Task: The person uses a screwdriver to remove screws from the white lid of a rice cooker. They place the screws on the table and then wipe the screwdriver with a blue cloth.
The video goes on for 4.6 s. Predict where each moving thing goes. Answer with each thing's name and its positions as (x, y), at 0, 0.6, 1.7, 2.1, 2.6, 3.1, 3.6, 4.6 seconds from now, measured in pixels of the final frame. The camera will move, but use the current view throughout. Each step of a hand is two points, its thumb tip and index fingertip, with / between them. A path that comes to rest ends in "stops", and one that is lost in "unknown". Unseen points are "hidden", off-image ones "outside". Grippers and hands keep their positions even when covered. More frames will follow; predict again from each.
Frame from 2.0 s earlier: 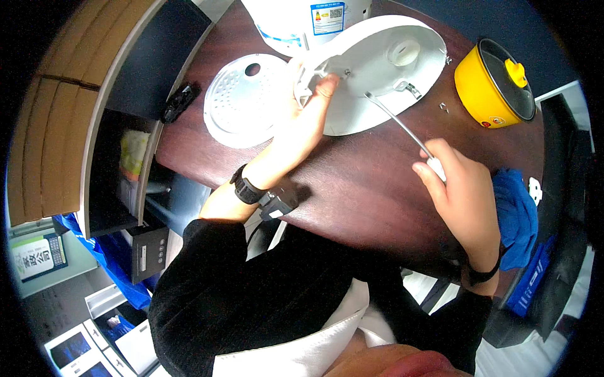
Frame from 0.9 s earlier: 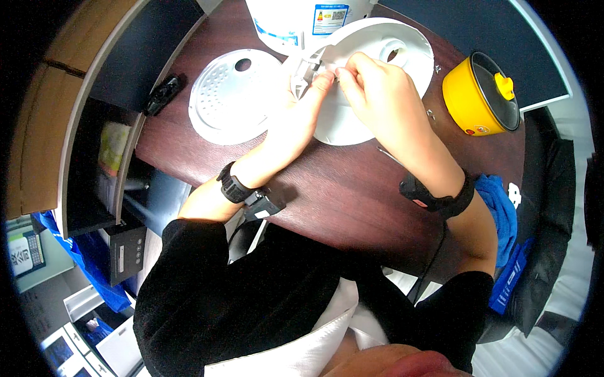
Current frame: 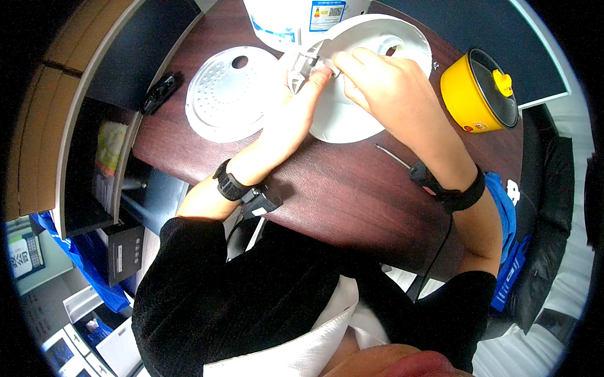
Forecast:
white rice cooker lid: (357, 78) (355, 80) (350, 80) (378, 103) (395, 142) (394, 136) (383, 173) (280, 106)
white plastic lid handle: hidden hidden hidden hidden (431, 213) (424, 196) (410, 164) (457, 196)
left hand: (328, 72)/(323, 57) (317, 64)/(313, 51) (310, 62)/(311, 50) (317, 78)/(329, 69) (340, 89)/(358, 89) (344, 88)/(354, 78) (343, 96)/(354, 91) (242, 61)/(242, 47)
right hand: (348, 82)/(347, 67) (447, 128)/(453, 131) (436, 140)/(438, 143) (456, 162)/(449, 163) (436, 141)/(413, 131) (432, 143)/(415, 134) (408, 137)/(398, 127) (459, 200)/(443, 200)

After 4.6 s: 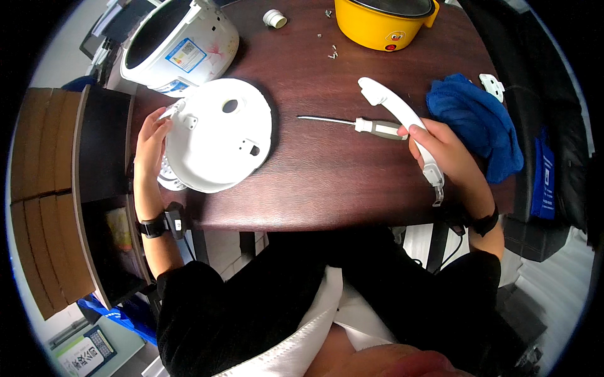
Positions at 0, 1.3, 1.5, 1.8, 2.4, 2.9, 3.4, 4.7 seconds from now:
white plastic lid handle: (411, 123) (326, 120) (330, 123) (327, 127) (320, 123) (299, 111) (322, 139) (332, 122)
blue cloth: (477, 123) (477, 138) (439, 132) (408, 131) (413, 123) (404, 121) stops
left hand: (169, 121)/(167, 109) (337, 101)/(347, 104) (340, 107)/(347, 108) (344, 113)/(346, 111) (331, 103)/(340, 105) (302, 86)/(323, 89) (323, 98)/(350, 118) (342, 112)/(349, 98)
right hand: (413, 125)/(399, 135) (459, 115)/(466, 94) (426, 103)/(433, 76) (373, 99)/(373, 73) (384, 84)/(392, 62) (357, 129)/(346, 98) (354, 115)/(353, 83) (369, 96)/(374, 62)

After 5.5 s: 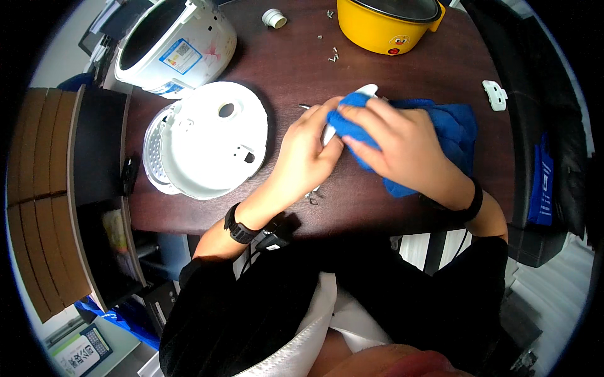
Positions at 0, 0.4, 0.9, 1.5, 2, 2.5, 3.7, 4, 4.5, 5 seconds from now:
white plastic lid handle: (329, 135) (342, 136) (334, 130) (333, 127) (335, 125) (338, 129) (344, 138) stops
left hand: (336, 138)/(340, 100) (349, 149)/(354, 99) (326, 150)/(348, 101) (332, 147)/(351, 105) (327, 129)/(344, 100) (341, 136)/(354, 113) (346, 151)/(354, 132) stops
right hand: (353, 139)/(350, 108) (374, 95)/(376, 73) (365, 108)/(366, 87) (354, 153)/(344, 130) (403, 82)/(386, 55) (360, 124)/(363, 103) (362, 132)/(371, 117) (361, 134)/(371, 118) (361, 139)/(372, 122) (363, 132)/(380, 119)

